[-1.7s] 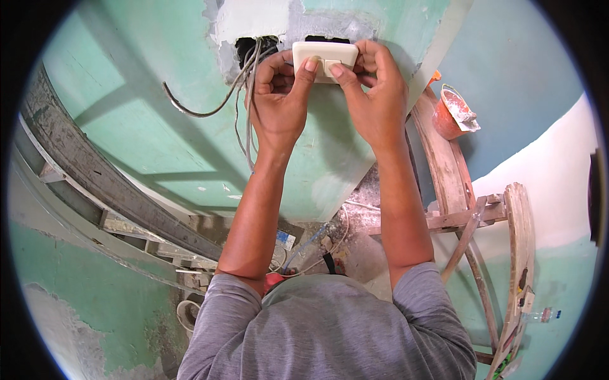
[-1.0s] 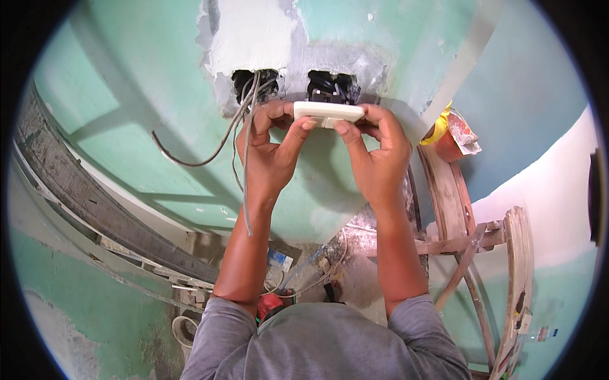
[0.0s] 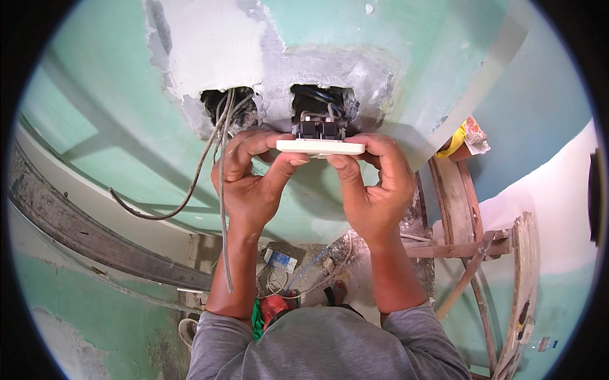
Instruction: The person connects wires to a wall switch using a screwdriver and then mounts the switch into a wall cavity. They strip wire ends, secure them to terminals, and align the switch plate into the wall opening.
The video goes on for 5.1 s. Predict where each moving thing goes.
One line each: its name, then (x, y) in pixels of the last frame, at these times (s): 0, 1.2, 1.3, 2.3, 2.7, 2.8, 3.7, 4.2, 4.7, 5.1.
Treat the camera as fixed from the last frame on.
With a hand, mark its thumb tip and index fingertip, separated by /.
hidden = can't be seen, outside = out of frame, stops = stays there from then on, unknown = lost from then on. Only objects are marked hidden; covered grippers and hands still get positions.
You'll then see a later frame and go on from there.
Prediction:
white double wall switch: (321, 145) (324, 143) (323, 144) (325, 123) (323, 121) (322, 120) (329, 119) (315, 118) (322, 113) (322, 109)
left hand: (302, 156)/(282, 140) (305, 158)/(289, 144) (307, 160)/(290, 148) (304, 132)/(287, 121) (305, 128)/(288, 119) (304, 126)/(286, 116) (307, 127)/(288, 113) (295, 123)/(274, 116) (304, 120)/(279, 119) (301, 116)/(277, 117)
right hand: (331, 153)/(350, 141) (343, 153)/(329, 103) (344, 154)/(327, 103) (344, 134)/(357, 130) (345, 131)/(354, 124) (343, 131)/(351, 123) (349, 133)/(356, 124) (342, 128)/(349, 124) (347, 127)/(362, 127) (345, 123)/(361, 128)

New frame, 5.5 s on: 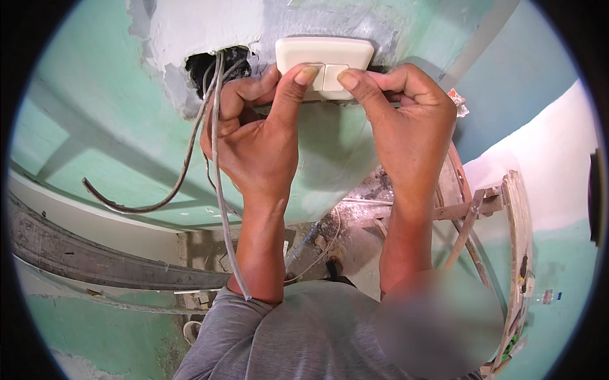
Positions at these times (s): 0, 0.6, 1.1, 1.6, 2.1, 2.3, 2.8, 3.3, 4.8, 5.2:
left hand: (302, 69)/(278, 82) (303, 63)/(286, 75) (316, 70)/(294, 81) (308, 87)/(290, 76) (297, 78)/(287, 72) (300, 79)/(289, 75) (293, 73)/(280, 72) (293, 78)/(279, 73) (287, 84)/(308, 38) (293, 90)/(317, 35)
right hand: (351, 74)/(367, 85) (347, 71)/(363, 71) (333, 92)/(314, 36) (328, 92)/(322, 43) (327, 92)/(315, 37) (336, 93)/(325, 38) (352, 85)/(362, 25) (331, 98)/(344, 34) (345, 94)/(349, 23) (335, 88)/(341, 30)

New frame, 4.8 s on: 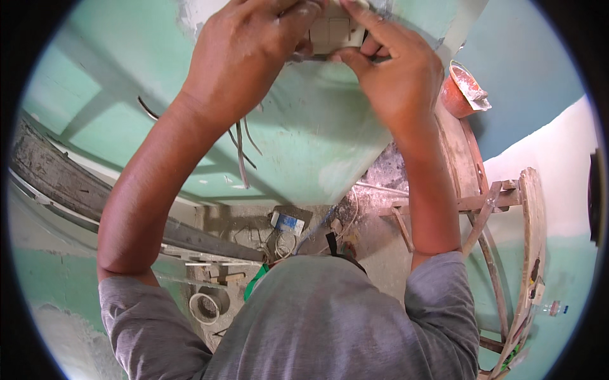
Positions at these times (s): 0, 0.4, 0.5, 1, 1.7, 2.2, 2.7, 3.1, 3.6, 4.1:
white double wall switch: (333, 28) (337, 25) (337, 24) (336, 25) (294, 18) (320, 20) (325, 21) (322, 16) (321, 22) (326, 24)
black and yellow screwdriver: (535, 272) (535, 272) (535, 272) (535, 272) (535, 272) (535, 272) (535, 272) (541, 274) (542, 284) (532, 280)
left hand: (298, 37)/(314, 1) (306, 48)/(324, 1) (306, 49)/(326, 2) (305, 47)/(323, 5) (271, 26)/outside (286, 41)/(291, 3) (322, 46)/(301, 13) (360, 28)/(314, 1) (357, 38)/(273, 8) (355, 46)/(290, 3)
right hand: (352, 52)/outside (345, 50)/outside (345, 51)/outside (354, 42)/outside (380, 169)/(385, 142) (536, 269)/(542, 269) (534, 266)/(536, 265) (540, 267)/(539, 272) (539, 291)/(542, 280) (531, 286)/(532, 272)

